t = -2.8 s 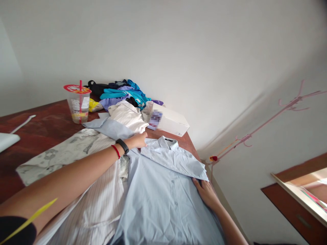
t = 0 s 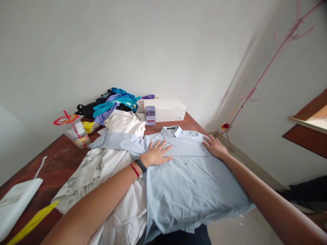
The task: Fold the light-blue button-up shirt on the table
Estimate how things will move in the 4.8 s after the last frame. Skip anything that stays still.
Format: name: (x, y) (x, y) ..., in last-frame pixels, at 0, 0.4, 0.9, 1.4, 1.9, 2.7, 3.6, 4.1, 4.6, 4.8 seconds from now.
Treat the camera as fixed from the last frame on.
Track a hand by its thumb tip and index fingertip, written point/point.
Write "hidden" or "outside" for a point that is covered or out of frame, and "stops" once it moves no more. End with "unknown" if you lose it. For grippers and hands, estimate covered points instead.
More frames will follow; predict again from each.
light-blue button-up shirt: (185, 175) (186, 175) (184, 175) (187, 174) (185, 175) (188, 172) (190, 172) (187, 172) (185, 171) (178, 170)

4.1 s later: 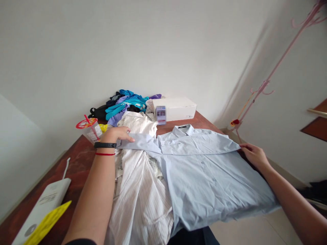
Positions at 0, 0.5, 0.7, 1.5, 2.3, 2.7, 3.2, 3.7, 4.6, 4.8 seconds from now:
left hand: (134, 139)/(130, 132) (135, 133)/(130, 132) (150, 125)/(143, 127) (172, 125)/(173, 127) (173, 152)/(174, 135) (172, 153)/(175, 138) (171, 152)/(175, 142) (170, 152)/(175, 142) (179, 142)/(181, 140) (187, 147)/(189, 139)

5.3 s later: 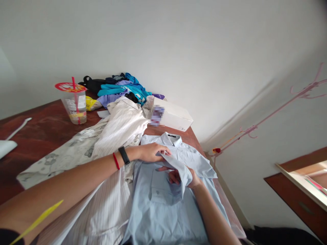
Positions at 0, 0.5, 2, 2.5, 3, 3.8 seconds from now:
left hand: (166, 160)/(172, 157) (167, 151)/(171, 154) (170, 159)/(182, 156) (170, 157)/(158, 156) (171, 162)/(159, 159) (169, 161)/(160, 159)
right hand: (178, 170)/(165, 163) (181, 166)/(169, 162) (180, 157)/(178, 146) (186, 154)/(174, 154) (177, 157)/(173, 163) (175, 160)/(170, 164)

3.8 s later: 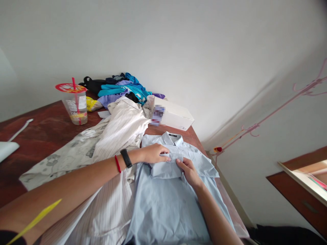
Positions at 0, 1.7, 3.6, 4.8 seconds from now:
left hand: (170, 160)/(162, 159) (171, 152)/(166, 153) (165, 164)/(168, 142) (148, 147)/(145, 137)
right hand: (176, 160)/(172, 163) (198, 150)/(197, 153) (259, 158)/(259, 149) (208, 162)/(207, 165)

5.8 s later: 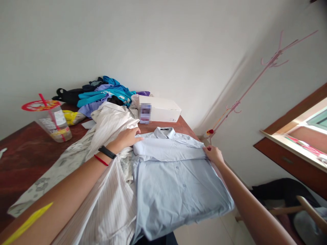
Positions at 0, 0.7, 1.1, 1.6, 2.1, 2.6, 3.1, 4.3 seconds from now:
left hand: (142, 139)/(139, 134) (140, 142)/(139, 139) (140, 142)/(139, 140) (140, 142)/(139, 140) (140, 142)/(138, 141) (142, 138)/(136, 136) (139, 141)/(138, 135) (151, 146)/(153, 141)
right hand: (204, 148)/(204, 151) (143, 162)/(142, 158) (139, 162)/(136, 163) (137, 163)/(137, 165) (134, 173)/(134, 174) (150, 160)/(144, 160) (191, 140)/(190, 137) (202, 139)/(203, 137)

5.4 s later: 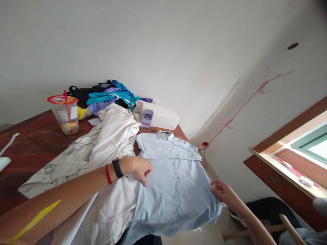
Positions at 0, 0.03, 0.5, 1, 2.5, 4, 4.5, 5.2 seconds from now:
light-blue button-up shirt: (173, 177) (173, 177) (169, 179) (166, 176) (169, 177) (170, 178) (167, 177) (165, 177)
left hand: (144, 187)/(145, 178) (145, 187)/(145, 178) (165, 183)/(165, 178) (160, 189)/(162, 182) (162, 183)/(162, 180) (173, 160)/(180, 154) (173, 155)/(175, 156) (177, 165)/(179, 166)
right hand: (209, 188)/(211, 188) (208, 186)/(210, 187) (183, 171)/(183, 173) (188, 194)/(184, 182) (193, 142)/(194, 142) (206, 210)/(208, 207) outside (192, 234)/(184, 237)

